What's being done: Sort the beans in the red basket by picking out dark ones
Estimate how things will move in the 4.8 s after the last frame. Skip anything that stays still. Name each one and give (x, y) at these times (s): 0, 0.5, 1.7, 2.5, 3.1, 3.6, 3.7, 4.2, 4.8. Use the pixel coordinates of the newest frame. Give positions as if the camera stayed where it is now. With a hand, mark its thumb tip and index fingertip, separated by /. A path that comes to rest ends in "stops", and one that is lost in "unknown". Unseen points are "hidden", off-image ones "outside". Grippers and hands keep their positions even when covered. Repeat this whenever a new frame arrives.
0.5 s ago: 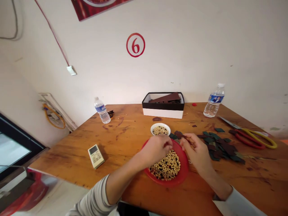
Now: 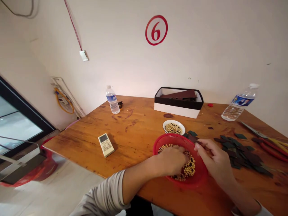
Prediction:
small green and brown sandpaper piece: (194, 140) (192, 140) (191, 140) (190, 142) (189, 143) (185, 145) (185, 145) (185, 146) (187, 144)
left hand: (180, 165)/(184, 161) (175, 151)/(177, 154) (176, 151)/(183, 155) (176, 157)/(177, 161) (179, 150)/(181, 153) (183, 143)/(182, 146) (183, 144)/(182, 147) (183, 145)/(183, 149) (174, 128)/(175, 131)
right hand: (197, 145)/(196, 144) (196, 145)/(192, 144) (196, 145)/(193, 144) (195, 146)/(192, 145) (195, 148)/(190, 147) (192, 149)/(186, 150) (192, 149)/(186, 150) (192, 150)/(186, 151) (193, 148)/(188, 148)

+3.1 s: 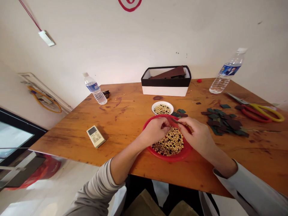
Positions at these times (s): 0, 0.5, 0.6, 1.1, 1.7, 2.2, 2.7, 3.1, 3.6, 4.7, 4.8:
small green and brown sandpaper piece: (176, 121) (172, 123) (172, 123) (172, 124) (174, 122) (170, 117) (169, 117) (170, 117) stops
left hand: (167, 129)/(169, 131) (170, 122)/(169, 125) (171, 122)/(169, 126) (171, 124)/(170, 127) (162, 109)/(163, 112) (162, 127)/(165, 128) (168, 120)/(167, 122) (170, 119)/(170, 121) (163, 109)/(163, 112) (166, 134)/(168, 140) (165, 132)/(168, 138)
right hand: (181, 124)/(177, 124) (178, 126)/(173, 127) (178, 126)/(173, 128) (178, 127)/(173, 129) (180, 124)/(176, 126) (176, 120)/(171, 120) (177, 122)/(171, 122) (176, 120)/(172, 121) stops

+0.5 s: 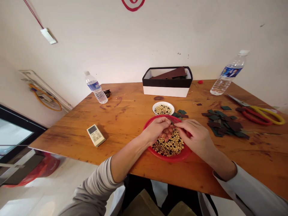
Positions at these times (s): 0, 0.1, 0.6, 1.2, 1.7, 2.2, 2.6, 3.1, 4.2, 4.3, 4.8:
small green and brown sandpaper piece: (173, 124) (172, 124) (173, 124) (175, 123) (171, 118) (170, 118) (171, 117) (171, 118) (172, 119) (172, 119) (170, 119)
left hand: (171, 122)/(170, 125) (171, 123)/(170, 127) (172, 124)/(171, 127) (163, 110)/(164, 112) (163, 128)/(166, 128) (169, 120)/(168, 122) (171, 120)/(171, 122) (164, 109)/(164, 112) (166, 134)/(168, 140) (166, 132)/(169, 138) (168, 120)/(168, 121)
right hand: (179, 126)/(174, 128) (179, 127)/(173, 129) (179, 127)/(173, 129) (181, 125)/(176, 127) (177, 120)/(172, 120) (178, 122)/(172, 122) (177, 121)/(173, 122) (177, 120)/(173, 122) (178, 121)/(174, 122) (178, 121)/(174, 121) (177, 121)/(171, 123)

